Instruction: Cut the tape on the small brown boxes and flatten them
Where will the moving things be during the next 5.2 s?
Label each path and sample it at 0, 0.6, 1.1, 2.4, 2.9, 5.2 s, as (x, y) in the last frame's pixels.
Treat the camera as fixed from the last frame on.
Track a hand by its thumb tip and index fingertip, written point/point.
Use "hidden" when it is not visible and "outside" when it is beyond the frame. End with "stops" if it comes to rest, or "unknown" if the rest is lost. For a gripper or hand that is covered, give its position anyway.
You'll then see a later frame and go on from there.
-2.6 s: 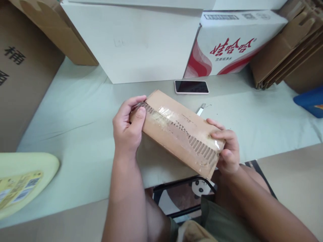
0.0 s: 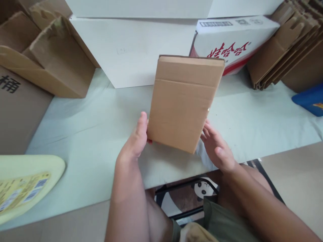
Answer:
small brown cardboard box: (183, 103) (178, 124) (170, 139) (172, 141) (169, 142) (142, 145)
white utility knife: (199, 113) (199, 113) (199, 113) (215, 123) (187, 134) (190, 119)
right hand: (214, 148)/(200, 126) (214, 158)/(198, 146) (198, 141)/(193, 128) (221, 135)/(214, 133) (189, 144)/(182, 145) (206, 130)/(194, 144)

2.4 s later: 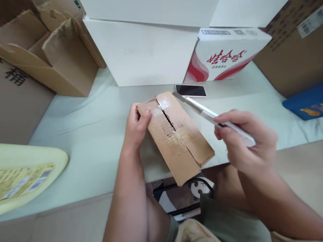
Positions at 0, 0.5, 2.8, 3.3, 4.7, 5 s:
small brown cardboard box: (174, 136) (171, 138) (149, 136) (164, 118) (169, 111) (171, 116)
white utility knife: (215, 118) (190, 128) (192, 120) stops
right hand: (219, 128)/(213, 126) (191, 137)/(185, 137) (205, 126)/(194, 140) (197, 137)/(201, 110) (200, 122)/(201, 110) (212, 113)/(202, 113)

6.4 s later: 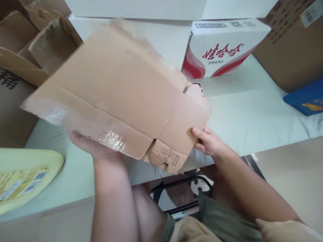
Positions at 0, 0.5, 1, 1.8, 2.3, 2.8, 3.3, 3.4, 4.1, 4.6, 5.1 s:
small brown cardboard box: (126, 101) (319, 48) (259, 51) stops
small brown cardboard box: (43, 50) (43, 50) (43, 50) (43, 50) (45, 65) (119, 109) (167, 137) (169, 137) (167, 136) (169, 142) (169, 143)
left hand: (73, 113)/(84, 95) (53, 121)/(68, 102) (47, 123)/(59, 104) (31, 122)/(46, 124) (31, 129)/(44, 129) (19, 142)/(16, 135) (61, 113)/(122, 120) (65, 112)/(125, 120) (77, 121)/(128, 135) (82, 126)/(129, 138) (72, 142)/(127, 140)
right hand: (190, 129)/(185, 131) (304, 96)/(319, 114) (264, 65)/(272, 56) (142, 89)/(133, 85) (35, 81)/(30, 81) (122, 100)/(136, 109) (197, 156)/(197, 146) (197, 158)/(196, 148) (194, 158)/(193, 146) (192, 158)/(194, 146) (191, 157)/(200, 141)

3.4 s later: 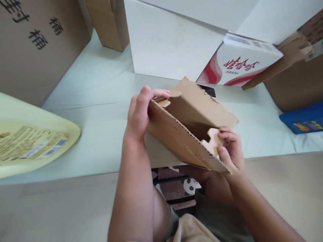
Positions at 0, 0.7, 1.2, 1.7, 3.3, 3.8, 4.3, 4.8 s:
small brown cardboard box: (191, 126) (187, 126) (188, 131) (190, 131) (200, 109) (184, 133) (174, 142) (177, 143)
left hand: (139, 75)/(170, 98) (141, 87)/(167, 113) (145, 92)/(167, 116) (144, 101)/(166, 117) (161, 103)/(173, 118) (144, 99)/(145, 100) (160, 115)/(159, 102) (162, 116)/(159, 108)
right hand: (217, 146)/(217, 138) (215, 146)/(216, 135) (213, 146)/(216, 136) (212, 145)/(223, 131) unknown

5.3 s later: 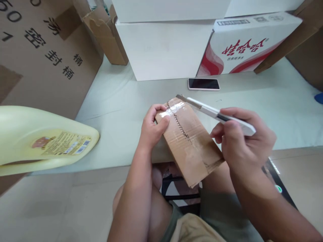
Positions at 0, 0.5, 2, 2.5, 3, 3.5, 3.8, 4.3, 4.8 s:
small brown cardboard box: (189, 141) (186, 139) (184, 140) (186, 141) (192, 145) (187, 150) (173, 146) (165, 144) (180, 137)
white utility knife: (216, 114) (198, 127) (204, 139) (236, 135) (211, 122) (212, 126) stops
left hand: (169, 117)/(166, 112) (170, 115)/(167, 110) (168, 112)/(165, 102) (165, 113)/(163, 108) (163, 111)/(162, 118) (153, 106)/(157, 117) (131, 104)/(140, 121) (118, 108)/(132, 123) (144, 107)/(146, 113)
right hand: (223, 119)/(217, 114) (195, 135)/(189, 125) (205, 142)/(194, 136) (225, 143)/(227, 130) (209, 137)/(208, 126) (207, 135)/(208, 126) (209, 135)/(209, 127) (212, 153)/(202, 149) (214, 158)/(222, 124)

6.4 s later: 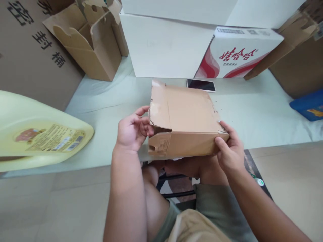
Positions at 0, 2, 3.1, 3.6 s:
small brown cardboard box: (184, 121) (205, 137) (322, 75) (291, 47)
left hand: (148, 117)/(152, 111) (176, 122)/(172, 123) (173, 95)/(177, 98) (169, 89)/(172, 93)

